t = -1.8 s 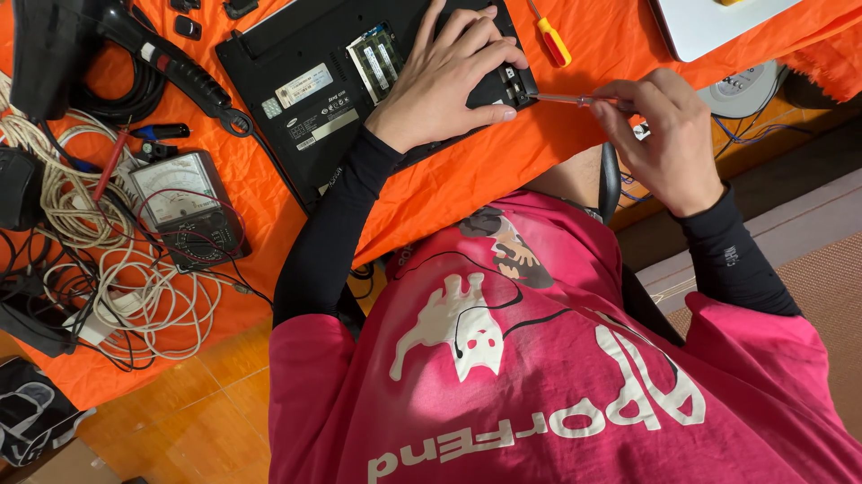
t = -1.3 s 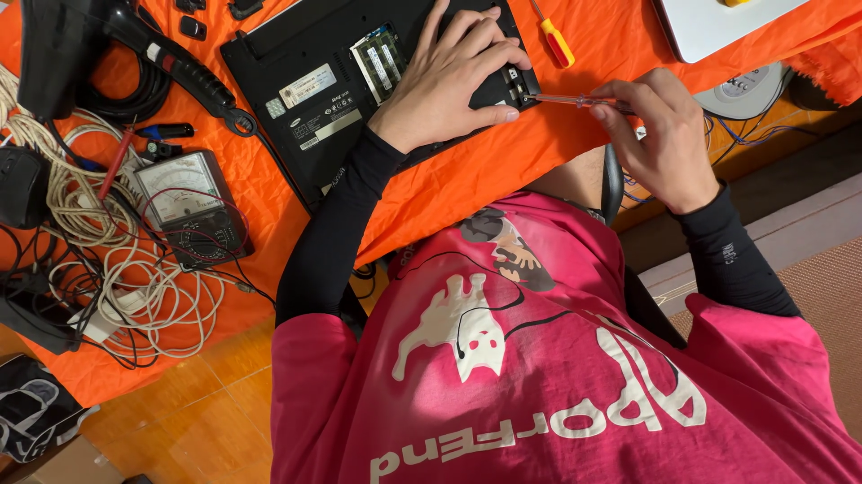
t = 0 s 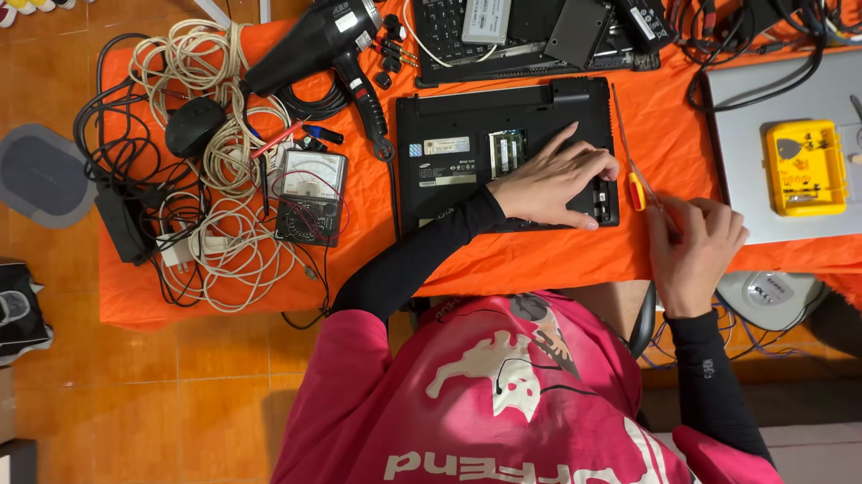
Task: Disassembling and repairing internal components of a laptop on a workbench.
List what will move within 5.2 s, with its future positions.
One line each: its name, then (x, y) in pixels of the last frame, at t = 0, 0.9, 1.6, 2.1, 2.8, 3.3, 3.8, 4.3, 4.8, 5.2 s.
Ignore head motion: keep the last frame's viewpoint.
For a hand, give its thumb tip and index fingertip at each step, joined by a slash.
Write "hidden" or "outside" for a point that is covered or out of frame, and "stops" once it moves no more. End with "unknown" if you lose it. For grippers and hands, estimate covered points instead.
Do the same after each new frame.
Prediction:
left hand: (592, 227)/(607, 177) (592, 224)/(620, 186) (590, 213)/(591, 183) (571, 218)/(567, 206) (572, 221)/(570, 198) (449, 201)/(417, 173) (433, 196)/(395, 171) (435, 199)/(397, 172) (449, 202)/(398, 170) (450, 203)/(399, 172)
right hand: (656, 216)/(663, 214) (615, 226)/(628, 208) (612, 215)/(623, 203) (591, 221)/(592, 205) (624, 200)/(623, 191) (596, 213)/(601, 194) (589, 226)/(589, 208) stops

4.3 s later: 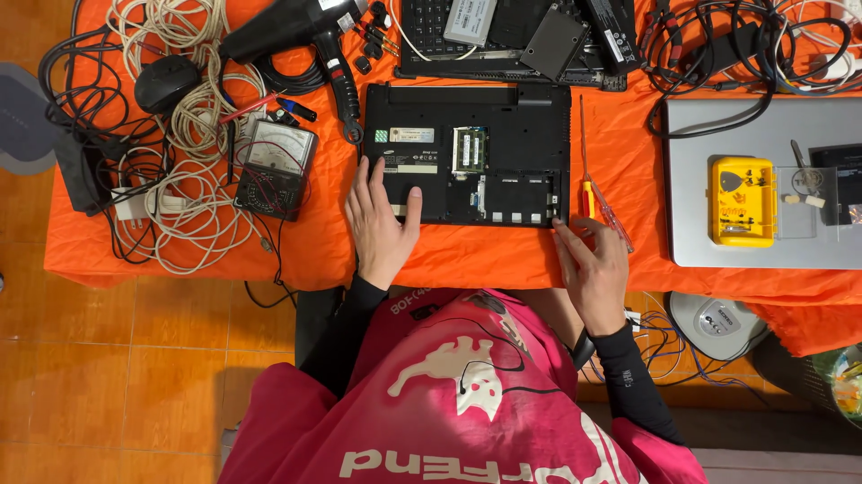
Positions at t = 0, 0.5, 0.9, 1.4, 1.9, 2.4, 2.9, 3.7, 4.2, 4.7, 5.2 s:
yellow-handled long screwdriver: (586, 177) (586, 177) (586, 177) (586, 177) (586, 177) (586, 177) (586, 177) (633, 168) (653, 201) (636, 196) (622, 195)
left hand: (415, 193)/(379, 162) (429, 197)/(381, 160) (429, 199)/(382, 161) (430, 200)/(382, 162) (436, 201)/(396, 163) (515, 228)/(526, 206) (507, 225)/(533, 210) (553, 283)/(542, 214) (527, 279)/(539, 214) stops
right hand: (559, 240)/(558, 219) (558, 238)/(554, 220) (560, 237)/(556, 216) (563, 238)/(560, 216) (568, 239)/(566, 219) (551, 221)/(563, 204) (559, 224)/(564, 212) (641, 191)/(651, 189) (705, 199)/(702, 192) (670, 192)/(669, 183) (643, 198)/(653, 183)

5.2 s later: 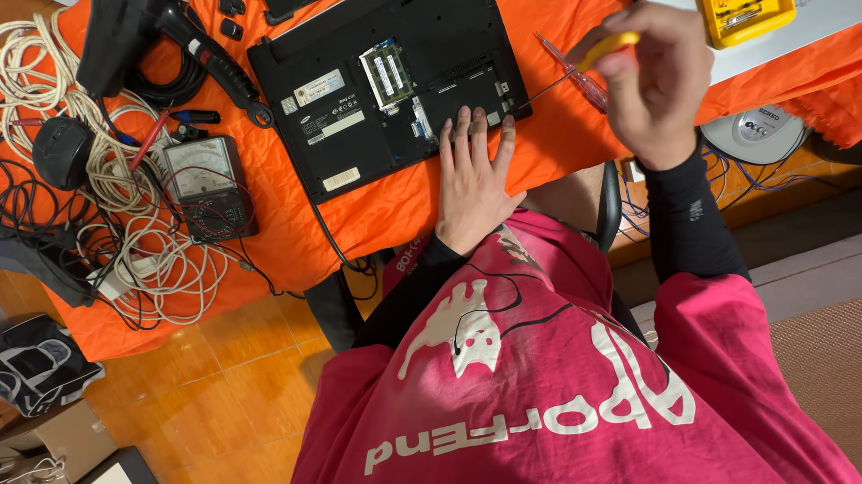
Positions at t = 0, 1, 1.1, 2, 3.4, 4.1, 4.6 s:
yellow-handled long screwdriver: (587, 63) (492, 87) (497, 86) (494, 103) (518, 126) (536, 120) (511, 101)
left hand: (522, 192)/(506, 117) (531, 186)/(513, 108) (530, 183)/(513, 106) stops
right hand: (608, 60)/(618, 33) (531, 58)/(530, 26) (527, 60)/(536, 32) (522, 76)/(526, 55) (575, 71)/(588, 24) (571, 80)/(582, 52) (544, 58)/(536, 40)

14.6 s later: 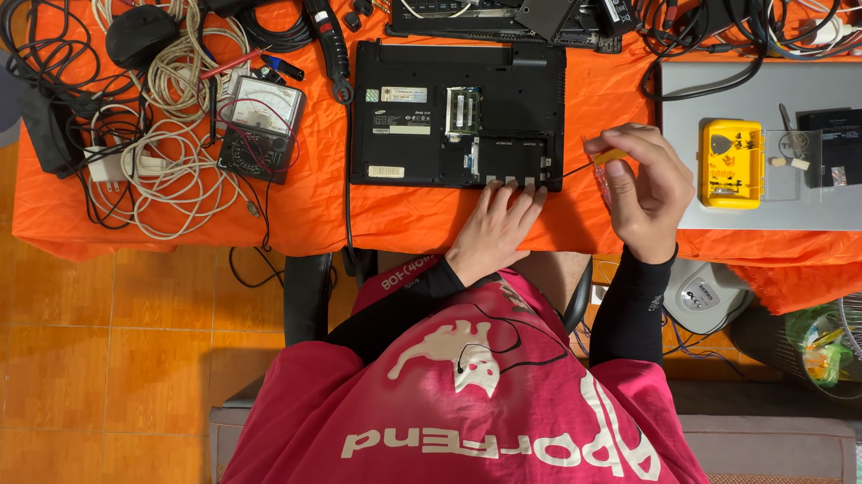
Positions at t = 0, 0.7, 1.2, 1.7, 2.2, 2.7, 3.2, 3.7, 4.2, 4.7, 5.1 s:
right hand: (602, 157)/(603, 140) (585, 163)/(596, 153) (586, 165)/(596, 149) (592, 163)/(602, 151) (598, 163)/(612, 146) (595, 164)/(608, 147) (593, 165)/(610, 145) (603, 158)/(610, 142) (598, 162)/(608, 146) stops

